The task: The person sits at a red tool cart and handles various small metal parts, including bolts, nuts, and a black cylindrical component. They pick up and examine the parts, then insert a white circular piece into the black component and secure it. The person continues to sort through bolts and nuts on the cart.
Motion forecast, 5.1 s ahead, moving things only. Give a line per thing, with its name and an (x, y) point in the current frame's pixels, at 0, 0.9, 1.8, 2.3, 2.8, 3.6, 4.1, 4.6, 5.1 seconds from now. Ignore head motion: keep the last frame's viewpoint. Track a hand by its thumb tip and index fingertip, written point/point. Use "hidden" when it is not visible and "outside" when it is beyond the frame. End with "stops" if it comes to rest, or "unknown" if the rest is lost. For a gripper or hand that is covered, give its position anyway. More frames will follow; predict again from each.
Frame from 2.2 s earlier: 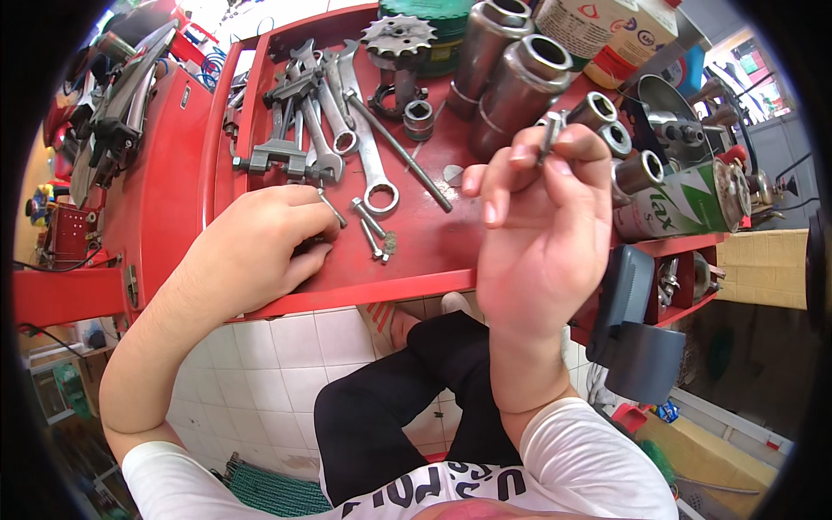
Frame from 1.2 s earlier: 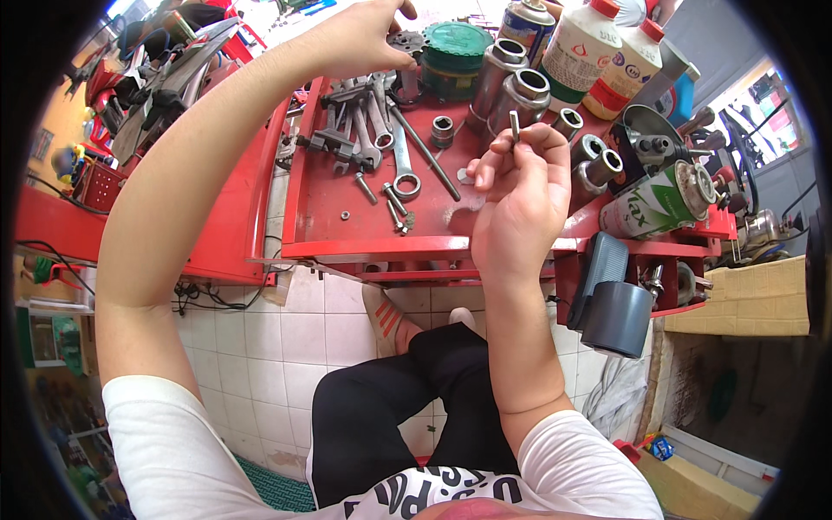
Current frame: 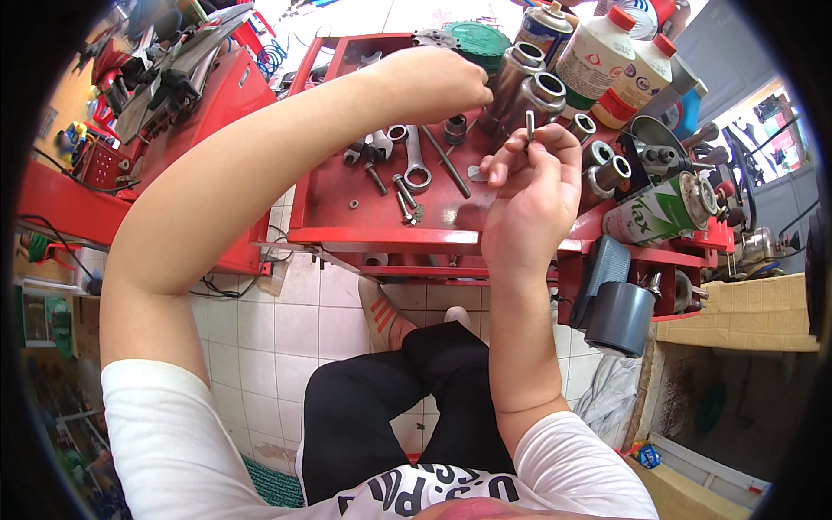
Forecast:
long thin steel bolt: (530, 127) (540, 133) hidden hidden hidden hidden hidden hidden (480, 157)
left hand: (453, 98)/(464, 93) (454, 106)/(446, 106) (390, 133)/(392, 120) (353, 163)/(358, 147) (360, 186)/(357, 169) (339, 73)/(353, 58) (362, 86)/(372, 69) (357, 134)/(374, 100) (355, 124)/(370, 101)
right hand: (534, 141)/(538, 128) (548, 157)/(551, 143) (497, 156)/(490, 145) (496, 130)/(483, 124) (483, 124)/(469, 122) (486, 126)/(473, 121) (487, 124)/(477, 118) (487, 131)/(478, 124) (495, 155)/(486, 144)

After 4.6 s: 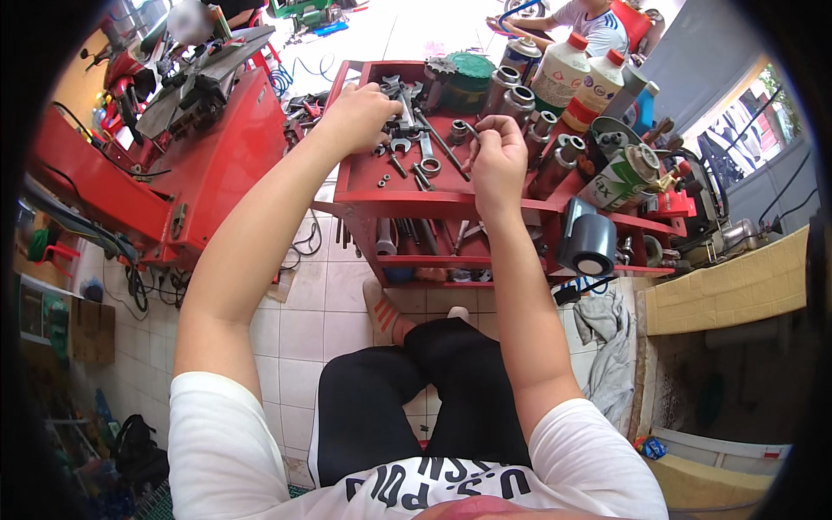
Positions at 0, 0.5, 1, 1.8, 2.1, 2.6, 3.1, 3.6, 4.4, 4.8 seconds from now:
long thin steel bolt: hidden (473, 141) (480, 138) (542, 144) (544, 149) (529, 144) (429, 173) (421, 187) (408, 188) (408, 188)
dark metal tool with sprocket top: (437, 77) (437, 77) (437, 77) (437, 77) (437, 77) (437, 77) (437, 77) (437, 77) (432, 89) (406, 22)
left hand: (382, 138)/(396, 112) (386, 127)/(398, 110) (389, 152)/(399, 141) (418, 206)/(426, 197) (402, 177)/(413, 168) (400, 156)/(391, 152) (397, 98)/(385, 105) (397, 102)/(389, 108) (396, 94)/(384, 99) (394, 96)/(385, 99)
right hand: (484, 131)/(478, 126) (491, 144)/(484, 137) (504, 149)/(500, 134) (557, 169)/(565, 153) (555, 168)/(567, 160) (538, 163)/(542, 151) (440, 179)/(445, 168) (429, 187)/(442, 177) (432, 85)/(442, 65) (412, 28)/(419, 15)

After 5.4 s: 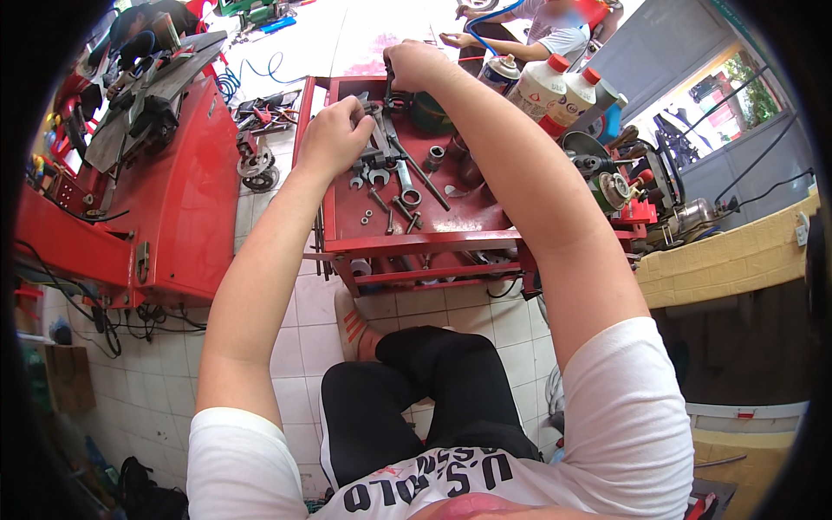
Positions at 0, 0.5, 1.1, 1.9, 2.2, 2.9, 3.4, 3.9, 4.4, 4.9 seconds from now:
dark metal tool with sprocket top: (393, 88) (411, 84) stops
large long steel socket: (458, 146) (458, 146) (472, 134) (530, 124) (547, 130) stops
large wide steel socket: (472, 169) (472, 169) (472, 169) (472, 169) (472, 169) (480, 141) (480, 126) (495, 102) stops
short steel socket: (434, 159) (434, 159) (434, 159) (434, 159) (434, 159) (434, 159) (434, 159) (434, 159) (468, 160) hidden
right hand: (398, 85)/(393, 63) (398, 83)/(387, 58) (471, 119)/(489, 108) (503, 112)/(512, 115) (499, 108)/(521, 114) (476, 128)/(481, 103) (473, 115)/(480, 93) (443, 150)/(430, 131) (474, 159)/(469, 150) (448, 173)/(454, 161)

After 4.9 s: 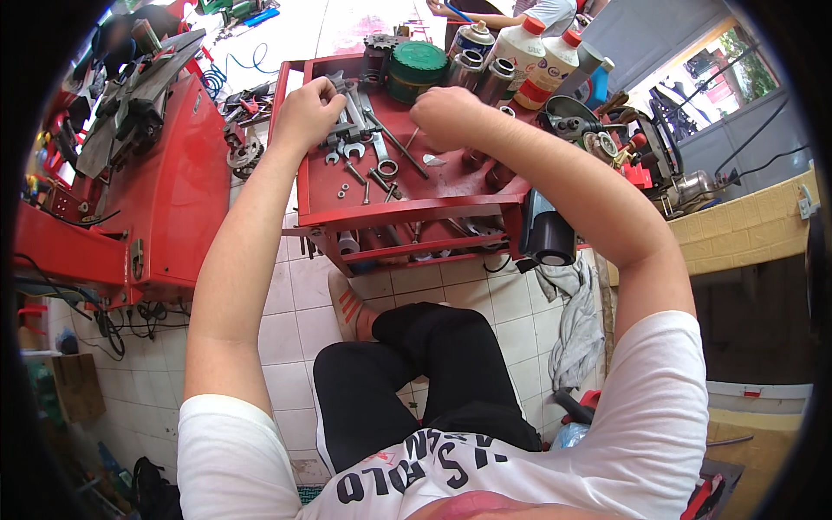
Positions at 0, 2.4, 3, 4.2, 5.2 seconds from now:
dark handheld fan with white center cap: (547, 231) (385, 296) (421, 299) (423, 426) (429, 409)
left hand: (337, 101)/(326, 104) (348, 82)/(334, 95) (376, 290)/(377, 274) (409, 479)/outside (412, 466)/(396, 473)
right hand: (424, 143)/(430, 132) (401, 301)/(402, 300) (448, 304)/(444, 278) (464, 404)/(478, 399) (468, 398)/(477, 385)

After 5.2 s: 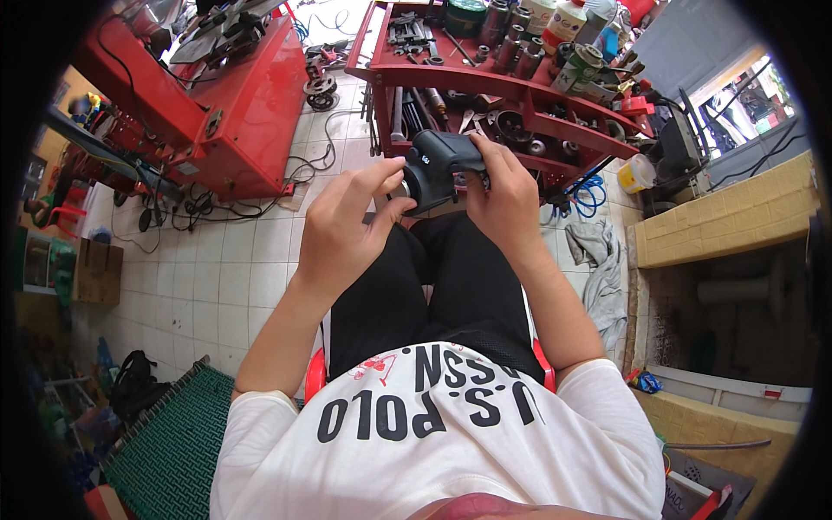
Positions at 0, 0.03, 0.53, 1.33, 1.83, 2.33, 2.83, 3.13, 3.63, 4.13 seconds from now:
dark handheld fan with white center cap: (435, 170) (435, 171) (425, 180) (428, 177) (427, 184) (430, 188) (426, 190) (426, 197) (413, 183) (409, 187)
left hand: (406, 205)/(390, 159) (405, 204)/(387, 157) (386, 190)/(387, 151) (398, 215)/(379, 160) (397, 224)/(399, 159) (406, 231)/(398, 163) (398, 220)/(378, 144) (402, 226)/(401, 151) (397, 176)/(410, 157) (401, 172)/(375, 152)
right hand: (471, 172)/(476, 135) (470, 173)/(475, 137) (465, 177)/(468, 135) (471, 170)/(477, 131) (471, 177)/(472, 134) (472, 179)/(475, 137) (474, 181)/(475, 136) (472, 183)/(473, 140) (435, 205)/(438, 171) (412, 218)/(423, 162)

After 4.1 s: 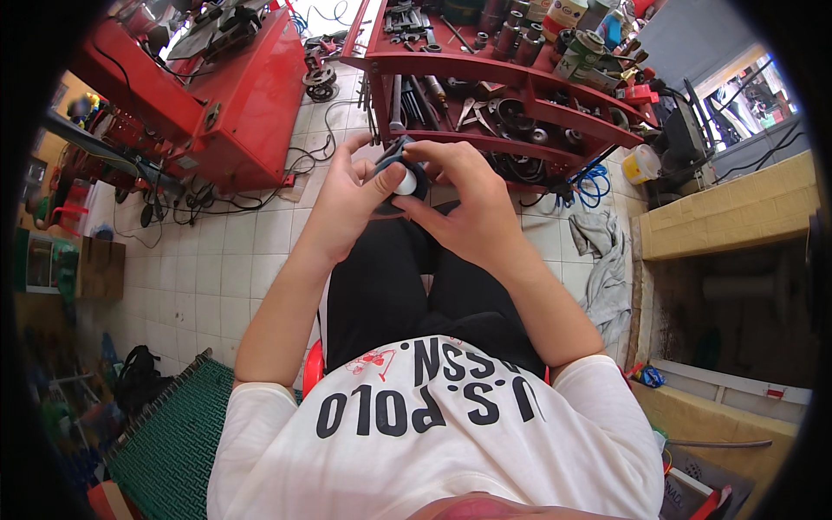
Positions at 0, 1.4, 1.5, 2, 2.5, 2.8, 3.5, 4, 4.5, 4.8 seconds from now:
dark handheld fan with white center cap: (403, 174) (402, 188) (400, 186) (425, 175) (520, 188) (555, 195) (581, 236) (573, 237) (576, 249) (570, 249)
left hand: (394, 158)/(371, 139) (392, 159)/(399, 154) (389, 155)/(398, 152) (402, 146)/(427, 155) (524, 158)/(526, 176) (563, 171)/(563, 190) (596, 212)/(592, 233) (589, 213)/(586, 234) (592, 225)/(586, 242) (586, 224)/(578, 241)
right hand: (406, 205)/(416, 147) (406, 191)/(417, 150) (405, 189)/(415, 147) (558, 204)/(563, 183) (521, 354)/(518, 357) (487, 360)/(485, 363) (435, 350)/(431, 348) (448, 355)/(446, 351) (451, 345)/(450, 345) (451, 347)/(450, 347)

